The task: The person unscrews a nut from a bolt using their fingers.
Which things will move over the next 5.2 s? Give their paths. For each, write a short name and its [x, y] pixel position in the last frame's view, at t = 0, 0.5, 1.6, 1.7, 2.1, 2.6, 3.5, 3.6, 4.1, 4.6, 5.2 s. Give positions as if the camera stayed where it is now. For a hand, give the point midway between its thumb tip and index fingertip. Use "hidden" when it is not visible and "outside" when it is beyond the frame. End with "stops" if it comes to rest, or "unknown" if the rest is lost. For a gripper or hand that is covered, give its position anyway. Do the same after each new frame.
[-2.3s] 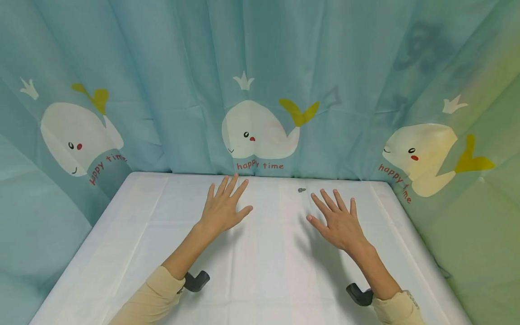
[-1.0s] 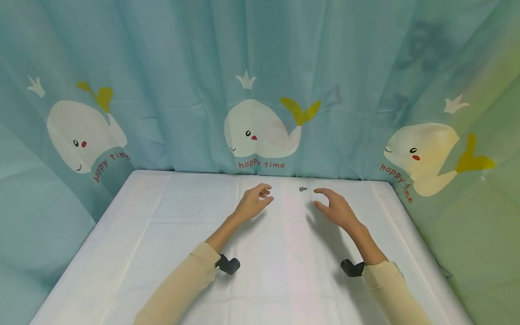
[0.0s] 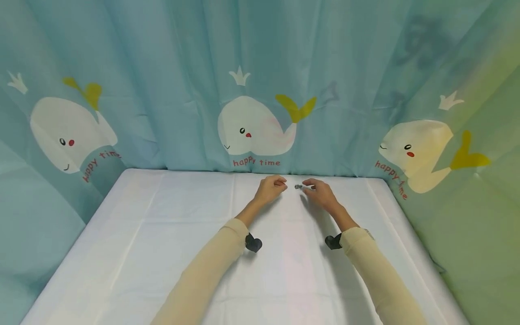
small metal bolt: [299, 187] [299, 186] [299, 187] [299, 187] [299, 187] [300, 185] [289, 191] [287, 194] [277, 201] [270, 201] [271, 201]
small metal nut: [298, 187] [298, 186] [298, 187] [298, 187] [299, 187] [300, 185] [288, 191] [285, 193] [276, 201] [271, 201] [269, 201]
left hand: [286, 184] [293, 188] [297, 187] [298, 187] [298, 186] [299, 184] [287, 192] [285, 194] [275, 202] [271, 204] [268, 202]
right hand: [303, 186] [303, 187] [301, 188] [302, 189] [302, 189] [302, 186] [291, 193] [289, 195] [280, 201] [271, 201] [268, 200]

